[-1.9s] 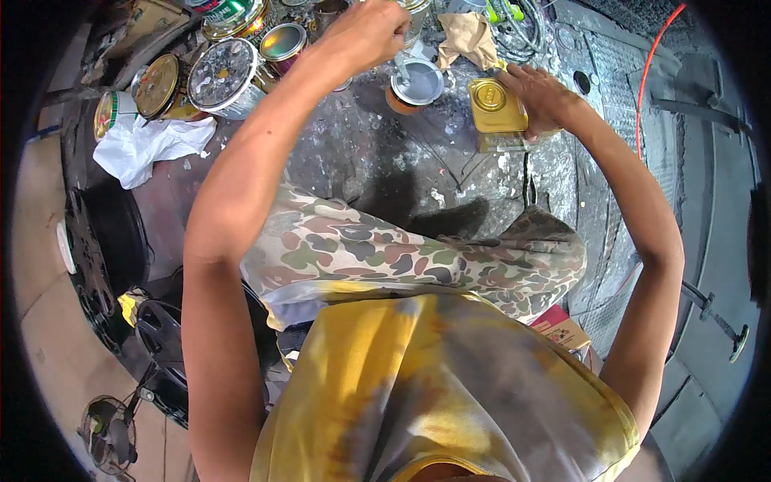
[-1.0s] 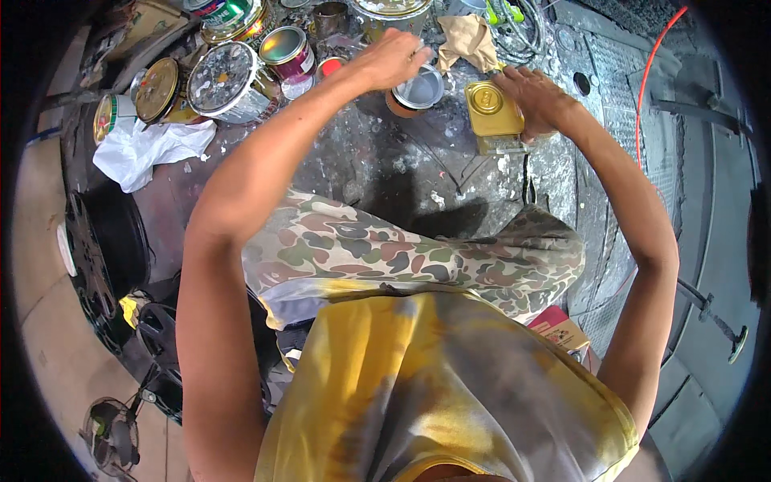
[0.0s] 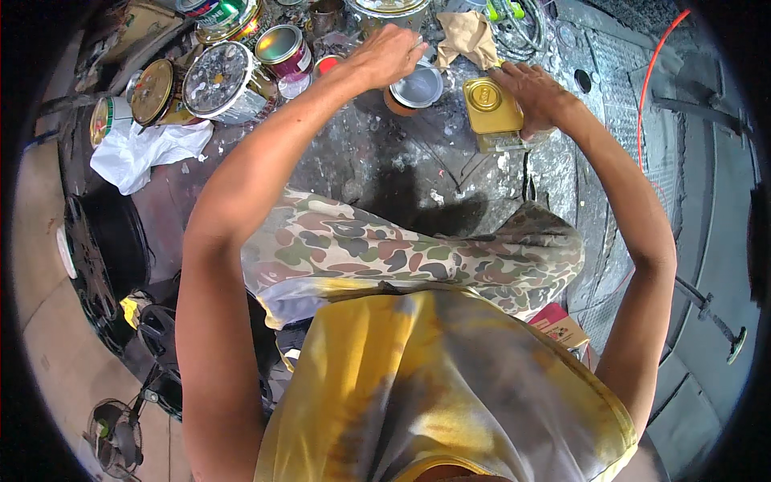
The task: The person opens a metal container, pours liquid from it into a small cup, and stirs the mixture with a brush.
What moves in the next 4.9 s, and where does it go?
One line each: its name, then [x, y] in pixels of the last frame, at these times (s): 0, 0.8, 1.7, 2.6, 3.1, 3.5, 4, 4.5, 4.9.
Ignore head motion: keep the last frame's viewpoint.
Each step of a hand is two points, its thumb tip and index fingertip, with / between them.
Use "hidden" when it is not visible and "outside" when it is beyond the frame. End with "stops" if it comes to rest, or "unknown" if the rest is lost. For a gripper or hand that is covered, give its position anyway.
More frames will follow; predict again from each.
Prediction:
gray paint-coated stirring stick: [419, 51] [421, 62] [413, 68] [426, 59] [418, 63] [424, 58] stops

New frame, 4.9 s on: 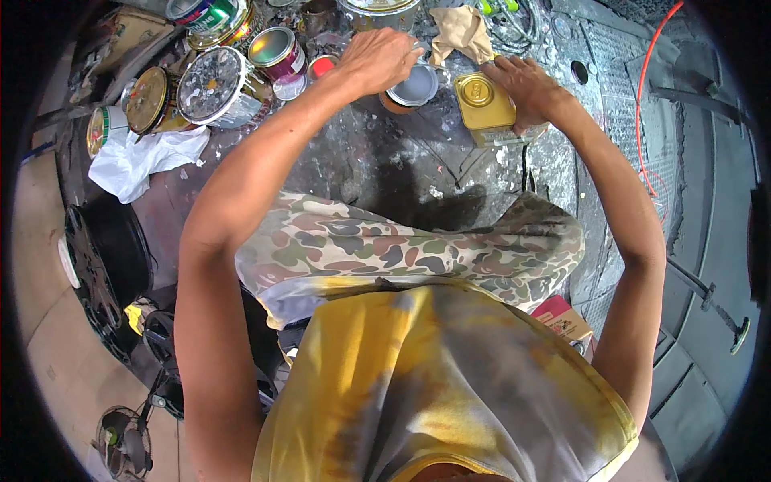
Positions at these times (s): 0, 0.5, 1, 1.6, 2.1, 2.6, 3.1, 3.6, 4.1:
gray paint-coated stirring stick: [417, 53] [419, 65] [417, 58] [418, 60] [411, 68] [414, 56] [413, 67] stops

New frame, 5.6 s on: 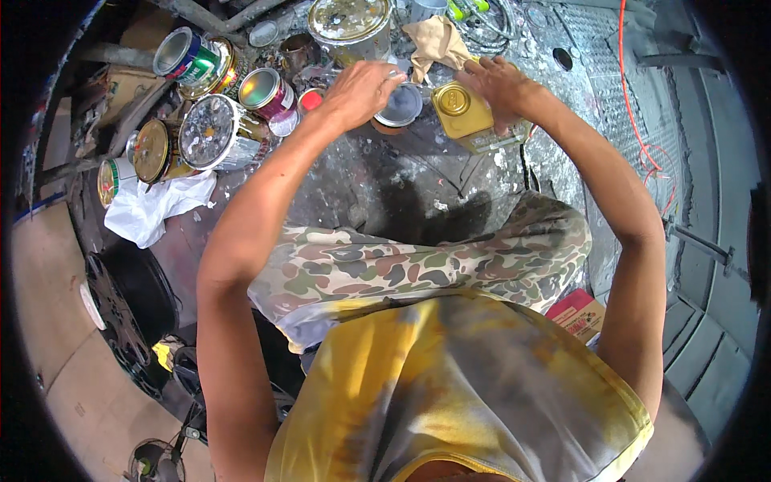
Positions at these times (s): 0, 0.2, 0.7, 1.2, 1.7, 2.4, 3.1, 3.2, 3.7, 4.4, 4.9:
gray paint-coated stirring stick: [394, 82] [399, 87] [394, 81] [385, 86] [361, 79] [368, 84] [393, 86] [389, 85] [398, 93] [404, 94] [403, 97]
left hand: [406, 76]/[395, 76] [402, 84]/[390, 88] [406, 73]/[398, 69] [392, 74]/[384, 79] [356, 57]/[357, 64] [366, 64]/[363, 68] [398, 87]/[394, 81] [393, 86]/[387, 82] [405, 86]/[402, 85] [410, 93]/[404, 91] [411, 92]/[405, 90]

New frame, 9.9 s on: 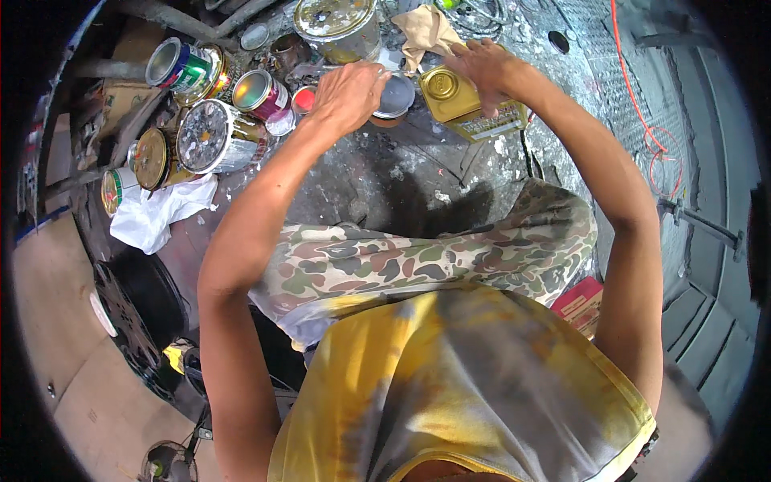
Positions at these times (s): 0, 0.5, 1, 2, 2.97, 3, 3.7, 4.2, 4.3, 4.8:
gray paint-coated stirring stick: [382, 80] [380, 85] [373, 63] [374, 48] [385, 77] [386, 76] [388, 68] [391, 67] [388, 66] [388, 72]
left hand: [389, 77]/[380, 73] [385, 79]/[379, 76] [367, 53]/[363, 53] [360, 40]/[362, 42] [394, 68]/[389, 67] [396, 67]/[392, 63] [396, 57]/[387, 64] [400, 63]/[391, 61] [393, 67]/[380, 66] [396, 63]/[388, 68]
right hand: [496, 114]/[444, 56] [496, 108]/[449, 57] [476, 98]/[446, 59] [479, 101]/[443, 55] [480, 100]/[440, 55] [479, 99]/[439, 55] [478, 104]/[438, 53] [477, 104]/[438, 55] [477, 104]/[437, 55] [490, 102]/[445, 53]

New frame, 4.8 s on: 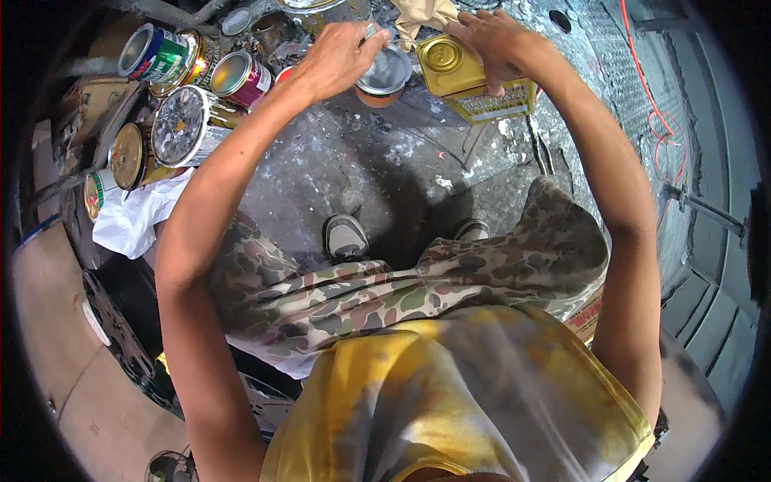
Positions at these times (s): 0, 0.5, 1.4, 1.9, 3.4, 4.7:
gray paint-coated stirring stick: [376, 51] [378, 45] [377, 33] [383, 42] stops
left hand: [385, 39]/[376, 43] [389, 31]/[376, 33] [383, 28]/[361, 37] [387, 33]/[369, 42] stops

